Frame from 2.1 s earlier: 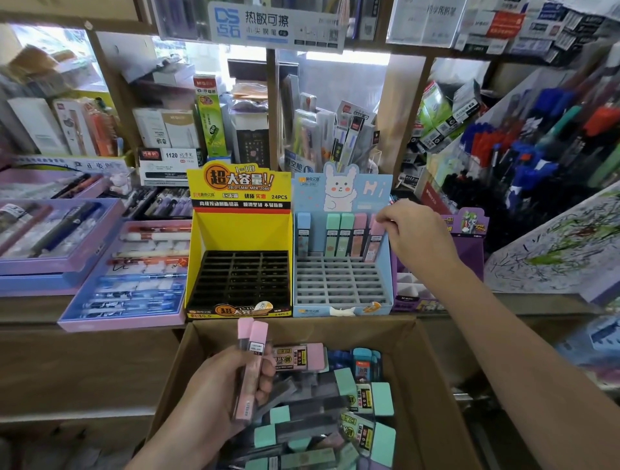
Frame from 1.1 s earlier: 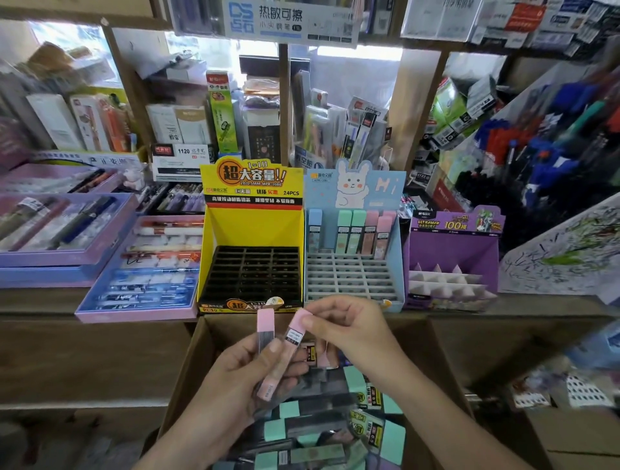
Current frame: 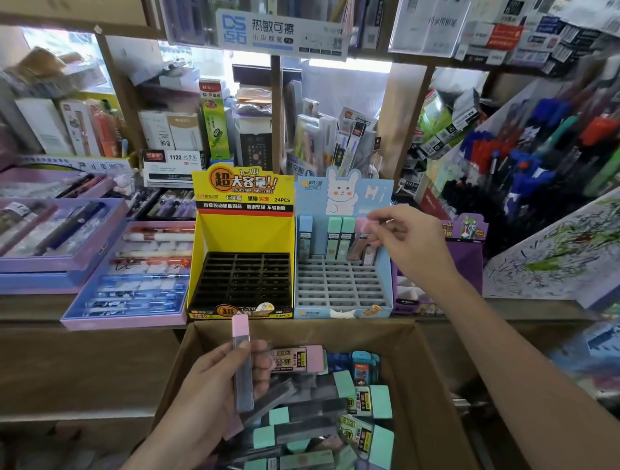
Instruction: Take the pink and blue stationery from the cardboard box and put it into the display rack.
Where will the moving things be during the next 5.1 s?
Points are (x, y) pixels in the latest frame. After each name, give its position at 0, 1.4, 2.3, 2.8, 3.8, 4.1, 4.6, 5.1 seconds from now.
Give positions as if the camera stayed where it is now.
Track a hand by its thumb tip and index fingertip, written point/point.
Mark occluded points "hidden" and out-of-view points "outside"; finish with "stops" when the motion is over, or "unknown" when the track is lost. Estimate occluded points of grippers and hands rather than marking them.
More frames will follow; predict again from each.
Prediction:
pink pencil lead case: (242, 363) (246, 362) (307, 268) (353, 248) (373, 250) stops
left hand: (248, 343)/(267, 349) (251, 340)/(268, 345) (304, 251)/(324, 257) (350, 249)/(354, 245) (371, 252)/(366, 248) (369, 254)/(371, 252) (316, 285)/(318, 282) (266, 421)/(266, 388)
right hand: (376, 227)/(369, 217) (376, 245)/(370, 241) (356, 370)/(352, 369) (358, 368)/(350, 365) (356, 368)/(349, 366) (356, 369)/(349, 364) (353, 366)/(347, 363) (318, 407)/(311, 391)

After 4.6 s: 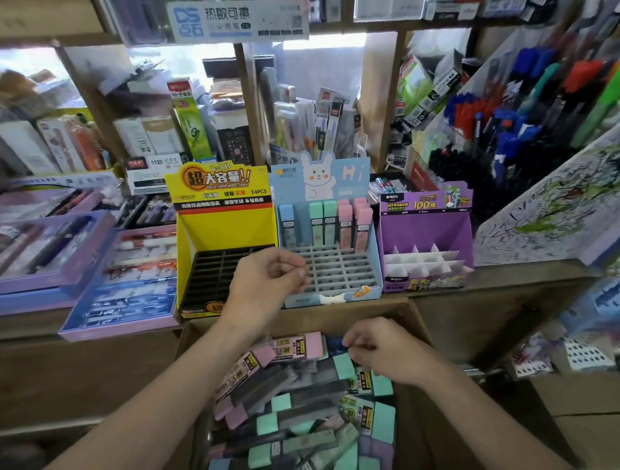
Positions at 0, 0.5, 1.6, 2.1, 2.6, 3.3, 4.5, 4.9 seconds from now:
pink pencil lead case: hidden (261, 388) (269, 402) (265, 387) (264, 386) (266, 379) (241, 365) (241, 364)
mint green pencil lead case: hidden hidden (303, 427) (321, 405) (321, 359) (318, 386) (324, 286) (331, 235)
mint green pencil lead case: hidden hidden (314, 409) (325, 384) (311, 365) (292, 368) (250, 360) (249, 358)
left hand: (300, 273)/(301, 269) (264, 409)/(262, 378) (259, 441)/(264, 406) (250, 401)/(263, 379) (248, 353)/(266, 356) (289, 354)/(299, 349) (255, 338)/(266, 337) (253, 338)/(265, 332)
right hand: (349, 348)/(343, 346) (315, 391)/(309, 376) (310, 439)/(309, 406) (330, 407)/(317, 385) (316, 372)/(301, 352) (301, 381)/(286, 361) (326, 278)/(321, 275) (336, 230)/(336, 225)

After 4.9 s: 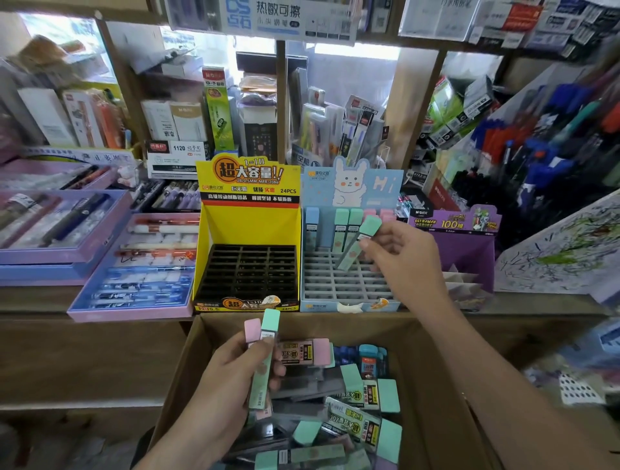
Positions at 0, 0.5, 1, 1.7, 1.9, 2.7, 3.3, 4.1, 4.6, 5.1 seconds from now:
pink pencil lead case: (255, 364) (252, 364) (254, 365) (258, 362) (259, 363) (257, 368) (258, 368) (260, 370) (271, 340) (324, 260)
mint green pencil lead case: (358, 244) (348, 233) (340, 235) stops
mint green pencil lead case: (263, 360) (261, 358) (262, 358) (270, 353) (271, 355) (370, 237) (361, 236) (354, 235) stops
left hand: (270, 339)/(281, 335) (268, 337)/(281, 335) (269, 336)/(281, 333) (275, 338)/(284, 332) (279, 341)/(286, 330) (266, 334)/(283, 341) (268, 337)/(283, 342) (267, 340)/(285, 339) (269, 318)/(275, 313) (327, 246)/(332, 242)
right hand: (364, 240)/(364, 235) (356, 231)/(351, 228) (347, 234)/(343, 235) (311, 273)/(306, 272) (286, 309)/(282, 307) (389, 219)/(387, 214) (374, 225)/(370, 215) (365, 219)/(360, 215) (359, 321)/(354, 318) (359, 375)/(365, 369)

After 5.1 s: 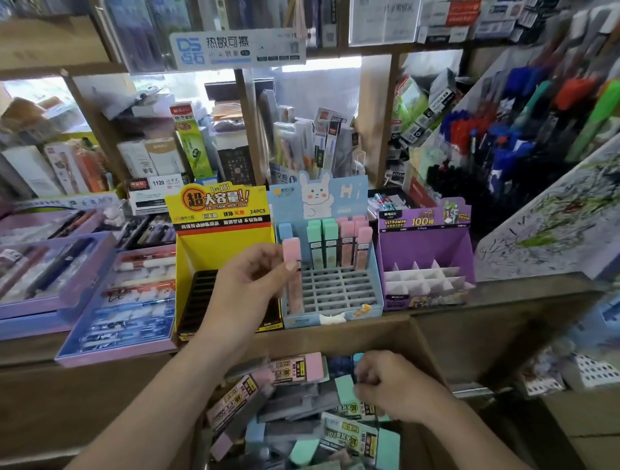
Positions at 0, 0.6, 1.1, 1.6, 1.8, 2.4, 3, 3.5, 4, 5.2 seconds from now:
pink pencil lead case: (294, 275) (344, 243) (347, 244) (347, 246) stops
pink pencil lead case: hidden hidden hidden hidden hidden hidden hidden hidden (291, 429) (302, 405)
blue pencil lead case: hidden hidden hidden hidden hidden hidden hidden hidden (301, 413) (303, 391)
blue pencil lead case: hidden hidden hidden hidden hidden hidden hidden hidden (278, 419) (292, 397)
left hand: (292, 261)/(296, 257) (340, 235)/(338, 232) (344, 236)/(342, 230) (343, 245)/(337, 240) (342, 247)/(338, 244) (277, 351)/(278, 341) (249, 432)/(265, 399) (253, 436)/(278, 409) (268, 435)/(256, 417) (293, 435)/(295, 416)
right hand: (351, 386)/(356, 379) (355, 384)/(356, 379) (356, 385)/(356, 379) (356, 384)/(355, 377) (357, 384)/(354, 376) (345, 378)/(339, 373) (300, 416)/(291, 386) (289, 413)/(296, 392) (306, 436)/(295, 408) (297, 424)/(291, 400)

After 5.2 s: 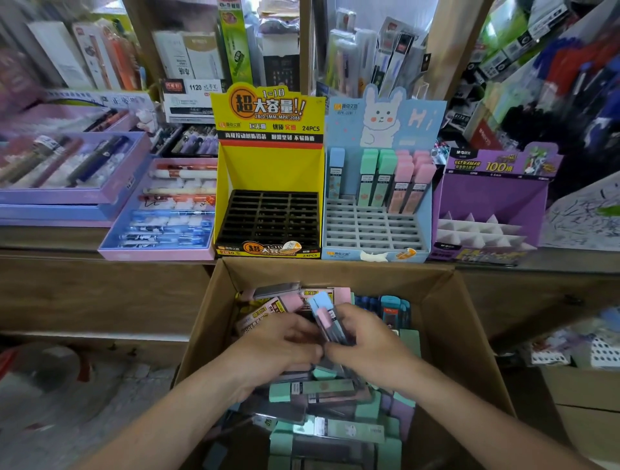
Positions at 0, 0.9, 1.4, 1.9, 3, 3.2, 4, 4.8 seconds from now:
pink pencil lead case: (332, 332) (353, 319) (402, 271) (425, 195) (420, 194) stops
blue pencil lead case: (334, 320) (313, 308) (306, 300) (301, 297) (303, 300) (306, 299) (327, 296) (354, 170)
blue pencil lead case: (323, 324) (307, 310) (296, 301) (290, 298) (292, 299) (292, 297) (298, 301) (280, 286)
left hand: (323, 356)/(325, 340) (315, 299)/(323, 305) (306, 290)/(316, 289) (302, 285)/(311, 285) (306, 288)/(311, 287) (310, 287)/(314, 283) (315, 292)/(321, 294) (284, 274)/(296, 280)
right hand: (326, 347)/(320, 326) (342, 306)/(322, 299) (396, 244)/(383, 227) (437, 186)/(441, 178) (437, 175)/(435, 169) (417, 198)/(410, 186) (344, 263)/(349, 256) (366, 150)/(360, 143)

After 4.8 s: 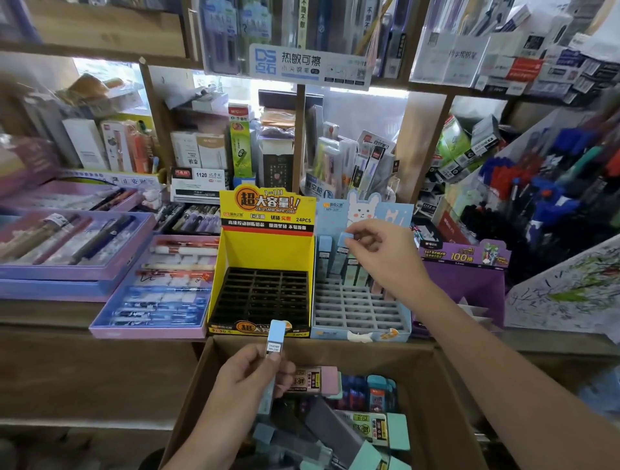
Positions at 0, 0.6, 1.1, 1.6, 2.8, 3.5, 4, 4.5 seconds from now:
blue pencil lead case: (270, 367) (271, 367) (273, 367) (286, 325) (325, 262) stops
left hand: (275, 354)/(287, 361) (275, 352)/(285, 359) (281, 352)/(288, 359) (293, 315)/(294, 325) (326, 259)/(327, 256) (325, 257)/(320, 239) (289, 398)/(290, 394) outside
right hand: (350, 241)/(345, 235) (343, 241)/(340, 236) (348, 244)/(343, 232) (360, 372)/(352, 374) (360, 394)/(355, 393) (360, 393)/(354, 390) (341, 413)/(334, 406) outside/(302, 441)

